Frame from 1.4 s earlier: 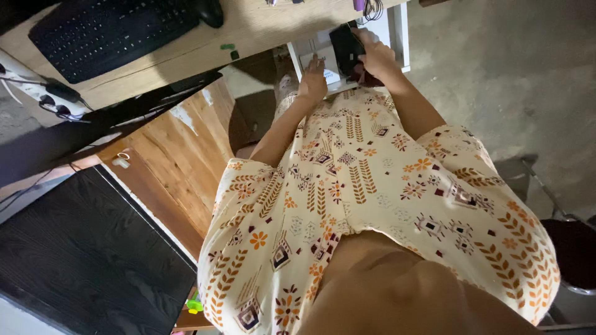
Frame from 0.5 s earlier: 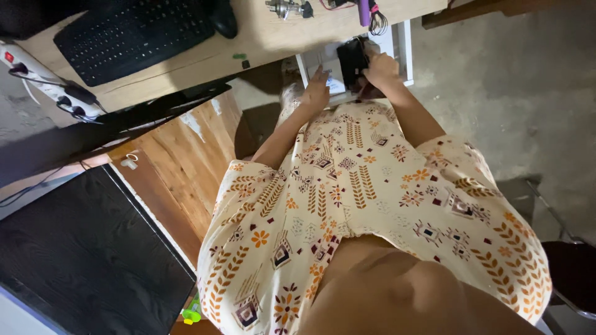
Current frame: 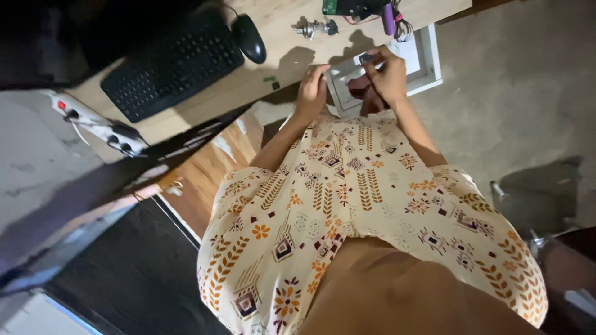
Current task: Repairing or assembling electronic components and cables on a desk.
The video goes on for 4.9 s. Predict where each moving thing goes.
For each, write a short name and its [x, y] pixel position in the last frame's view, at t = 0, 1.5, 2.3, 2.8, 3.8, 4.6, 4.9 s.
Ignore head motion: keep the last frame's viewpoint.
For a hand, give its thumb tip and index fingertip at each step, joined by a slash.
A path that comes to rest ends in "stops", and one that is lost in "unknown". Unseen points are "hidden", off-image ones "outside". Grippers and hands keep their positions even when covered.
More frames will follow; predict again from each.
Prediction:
brown cloth: [366, 93] [315, 113] [344, 93] [345, 93] [276, 59] [283, 94] [329, 100]
small silver metal lock: [315, 28] [322, 77] [331, 62] hidden hidden hidden hidden
hard drive with green circuit board: [333, 6] [333, 6] [333, 6] [333, 6] [333, 6] [258, 47] [316, 55]
left hand: [323, 77]/[327, 65] [289, 78]/[289, 74] [319, 84]/[319, 67] [311, 96]/[314, 86] [243, 33]/[250, 24] [264, 63]/[265, 56] [286, 73]/[291, 63]
right hand: [366, 63]/[370, 52] [328, 89]/[335, 82] [341, 68]/[343, 62] [342, 67]/[345, 67] [288, 35]/[284, 36] [277, 66]/[279, 62] [335, 69]/[338, 63]

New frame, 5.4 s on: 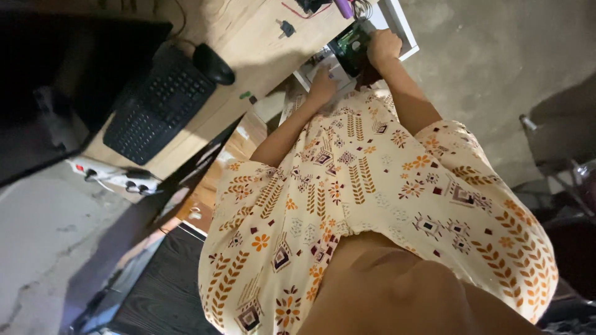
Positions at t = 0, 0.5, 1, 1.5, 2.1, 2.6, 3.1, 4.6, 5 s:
brown cloth: [369, 75] [369, 77] [355, 60] [333, 60] [332, 83] [350, 105] [403, 91] [411, 61] [426, 70]
hard drive with green circuit board: [353, 49] [352, 54] hidden hidden [371, 42] stops
black plastic enclosure: [314, 4] [314, 4] [314, 4] [314, 4] [314, 23] [304, 66] [376, 54] [407, 31] [390, 21]
purple cylinder: [344, 8] [344, 8] [344, 8] hidden hidden hidden [294, 71] hidden hidden
left hand: [339, 79]/[329, 63] [340, 79]/[331, 64] [332, 59]/[332, 45] [315, 47]/[316, 33] [297, 41]/[291, 30] [297, 59]/[299, 51] [335, 77]/[336, 64] [344, 87]/[343, 71] [330, 94]/[328, 78]
right hand: [374, 40]/[373, 38] [365, 42]/[374, 48] [362, 24]/[359, 20] [342, 23]/[359, 12] [334, 52]/[339, 33] [343, 82]/[336, 68] [397, 64]/[399, 51] [420, 27]/[411, 21] [427, 40]/[425, 39]

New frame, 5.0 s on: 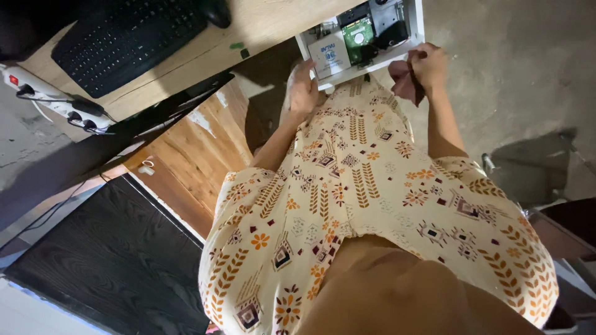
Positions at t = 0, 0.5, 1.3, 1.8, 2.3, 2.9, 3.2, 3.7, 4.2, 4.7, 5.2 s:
brown cloth: [406, 80] [396, 84] [398, 71] [422, 62] [429, 52] [349, 31] [284, 6] outside outside outside [198, 17]
left hand: [311, 79]/[313, 62] [293, 75]/[291, 56] [295, 79]/[290, 58] [324, 70]/[316, 50] [354, 80]/[341, 63] [295, 41]/[286, 13] [239, 6]/outside outside outside outside outside
right hand: [414, 51]/[413, 49] [409, 60]/[406, 54] [411, 46]/[410, 42] [432, 35]/[430, 28] [432, 25]/[428, 14] outside outside outside outside outside outside

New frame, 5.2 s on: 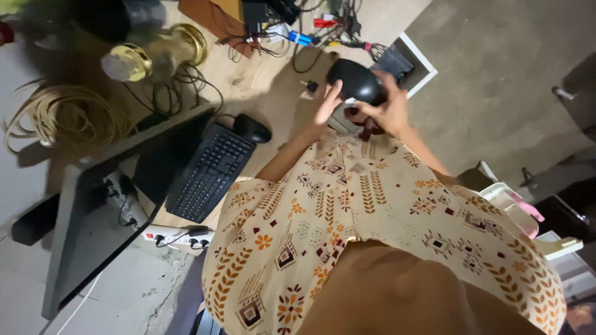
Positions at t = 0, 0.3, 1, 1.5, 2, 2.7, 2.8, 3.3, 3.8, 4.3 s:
brown cloth: [363, 122] [371, 115] [388, 109] [388, 102] [397, 96] [385, 103] [385, 103] [405, 95] [390, 95] [390, 88]
black plastic enclosure: [395, 64] [395, 64] [395, 57] [389, 51] [392, 42] [364, 68] [364, 66] [351, 67] [357, 71] [358, 67]
rounded black speaker: [356, 82] [336, 82] [346, 102] [340, 102] [336, 101] [339, 101] [341, 99] [371, 77] [384, 57] [380, 50]
left hand: [337, 83]/[336, 71] [326, 80]/[315, 68] [338, 89]/[337, 83] [346, 96]/[330, 90] [342, 94]/[326, 89] [332, 93]/[326, 88] [333, 91]/[327, 87] [366, 69]/[362, 66] [368, 84]/[356, 76] [373, 84]/[360, 79]
right hand: [355, 104]/[373, 71] [373, 81]/[380, 70] [391, 67]/[398, 58] [389, 58]/[400, 41] [401, 54]/[411, 42] [376, 71]/[380, 62] [376, 70]/[385, 63] [394, 82]/[397, 71] [384, 67]/[401, 53] [391, 59]/[397, 36]

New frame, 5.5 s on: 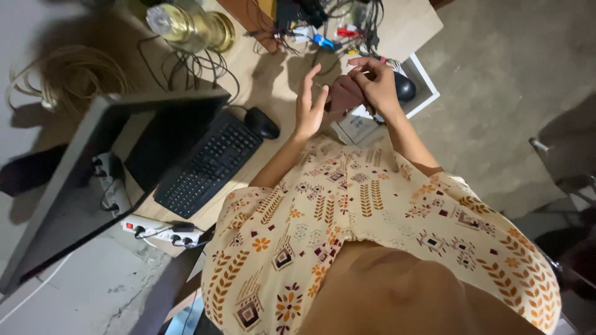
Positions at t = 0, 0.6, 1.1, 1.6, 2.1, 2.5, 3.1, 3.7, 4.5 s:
brown cloth: [346, 95] [323, 32] [310, 31] [329, 80] [388, 116] [386, 128] [387, 112] [380, 102] [365, 115]
rounded black speaker: [403, 87] [403, 87] [403, 87] [403, 87] [403, 87] [403, 87] [403, 87] [403, 87] [347, 88]
RAM stick in clear package: hidden outside outside [302, 32] [377, 87] [373, 92] [384, 76] [375, 68] [358, 75]
left hand: [326, 87]/[319, 66] [301, 31]/[291, 12] [293, 21]/[281, 3] [304, 32]/[300, 24] [353, 96]/[348, 76] [337, 112]/[333, 99] [344, 112]/[339, 97] [350, 112]/[344, 98] [349, 113]/[346, 96]
right hand: [354, 73]/[352, 63] outside [321, 1]/[319, 5] [332, 64]/[329, 57] [392, 99]/[397, 88] [381, 109]/[385, 104] [393, 92]/[397, 86] [382, 77]/[386, 77] [369, 89]/[365, 84]

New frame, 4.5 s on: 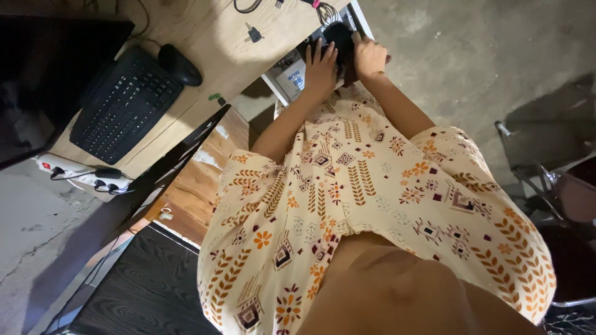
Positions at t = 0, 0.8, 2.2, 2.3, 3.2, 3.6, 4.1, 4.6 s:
brown cloth: [352, 74] [349, 77] [355, 78] [353, 77] [352, 69] [351, 70] [352, 64] [330, 36]
rounded black speaker: [339, 40] [336, 42] [350, 35] [350, 35] [350, 35] [350, 35] [350, 35] hidden
RAM stick in clear package: [352, 23] [349, 27] [367, 24] [365, 22] [363, 20] [354, 20] [356, 13] hidden
left hand: [335, 70]/[335, 48] [336, 73]/[336, 49] [338, 69]/[335, 45] [338, 69]/[335, 46] [337, 74]/[336, 48] [336, 73]/[335, 47] [343, 74]/[336, 46] [316, 51]/[314, 37]
right hand: [361, 43]/[359, 36] [356, 53]/[361, 45] [372, 57]/[378, 41] [372, 59]/[375, 42] [368, 47]/[365, 38] [368, 54]/[369, 41] [368, 42]/[365, 33] [336, 57]/outside

